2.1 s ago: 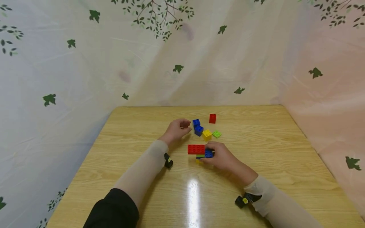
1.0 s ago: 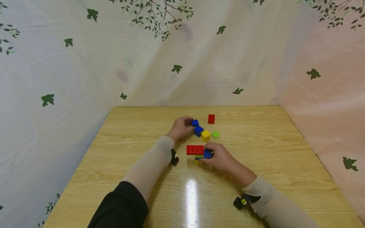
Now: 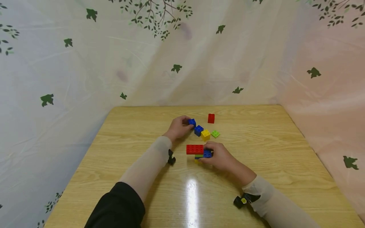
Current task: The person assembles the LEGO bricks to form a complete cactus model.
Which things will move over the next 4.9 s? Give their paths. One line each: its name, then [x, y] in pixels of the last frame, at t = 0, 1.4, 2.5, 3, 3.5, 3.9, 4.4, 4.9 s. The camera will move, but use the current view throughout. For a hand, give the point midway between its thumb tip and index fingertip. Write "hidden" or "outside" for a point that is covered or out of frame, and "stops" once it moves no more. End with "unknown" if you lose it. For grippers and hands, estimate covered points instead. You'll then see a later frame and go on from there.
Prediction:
blue square LEGO brick: [192, 123] [185, 125] [184, 132] [182, 138] [184, 142] [185, 144] stops
left hand: [193, 123] [187, 125] [186, 132] [185, 137] [187, 142] [188, 144] stops

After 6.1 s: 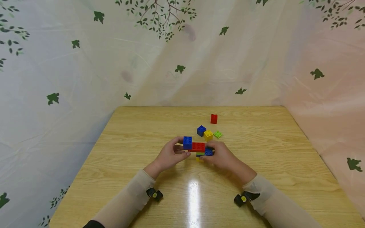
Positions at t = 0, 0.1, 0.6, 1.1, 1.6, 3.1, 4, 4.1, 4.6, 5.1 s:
multicolored LEGO cactus assembly: [199, 151] [198, 150] [195, 146] [192, 143] [189, 141] stops
blue square LEGO brick: [188, 142] [187, 141] [184, 136] [181, 133] [180, 127] [182, 125] stops
right hand: [201, 154] [201, 153] [197, 149] [195, 146] [191, 146] [198, 144] [220, 135] stops

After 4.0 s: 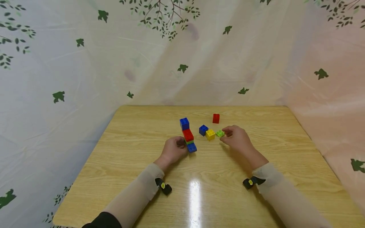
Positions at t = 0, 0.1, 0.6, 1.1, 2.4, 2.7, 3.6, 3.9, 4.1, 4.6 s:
lime green flat LEGO plate: [220, 134] [220, 134] [220, 134] [220, 133] [222, 133] [221, 133] [210, 139] [207, 142] [205, 144] [201, 146]
right hand: [222, 135] [223, 134] [222, 133] [221, 133] [222, 134] [221, 134] [211, 140] [207, 143] [205, 144] [202, 147]

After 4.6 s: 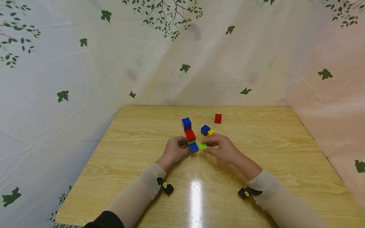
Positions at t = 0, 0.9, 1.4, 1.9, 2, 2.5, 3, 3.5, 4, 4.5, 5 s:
lime green flat LEGO plate: [203, 146] [195, 149] stops
right hand: [203, 147] [197, 150] [196, 150] [196, 150] [196, 150] [196, 150] [196, 150] [196, 150] [199, 149] [205, 142] [210, 136]

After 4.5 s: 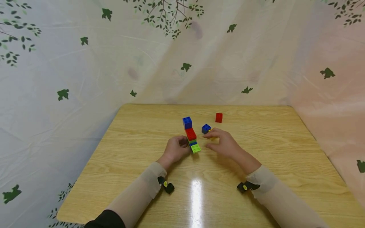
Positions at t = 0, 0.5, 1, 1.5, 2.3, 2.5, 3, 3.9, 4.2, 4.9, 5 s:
yellow square LEGO brick: [213, 133] [213, 133] [213, 133] [213, 133] [214, 134] [214, 134] [213, 136] [208, 138] [207, 137] [203, 139] [202, 140]
right hand: [206, 141] [211, 135] [214, 131] [214, 133] [214, 134] [215, 134] [214, 135] [210, 137] [209, 136] [204, 138] [203, 139]

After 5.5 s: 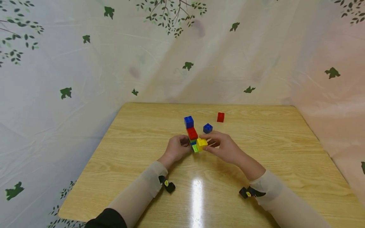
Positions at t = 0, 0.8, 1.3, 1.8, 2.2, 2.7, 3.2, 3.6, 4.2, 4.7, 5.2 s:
right hand: [202, 143] [201, 147] [200, 147] [199, 147] [199, 147] [201, 146] [205, 143] [207, 136] [210, 129] stops

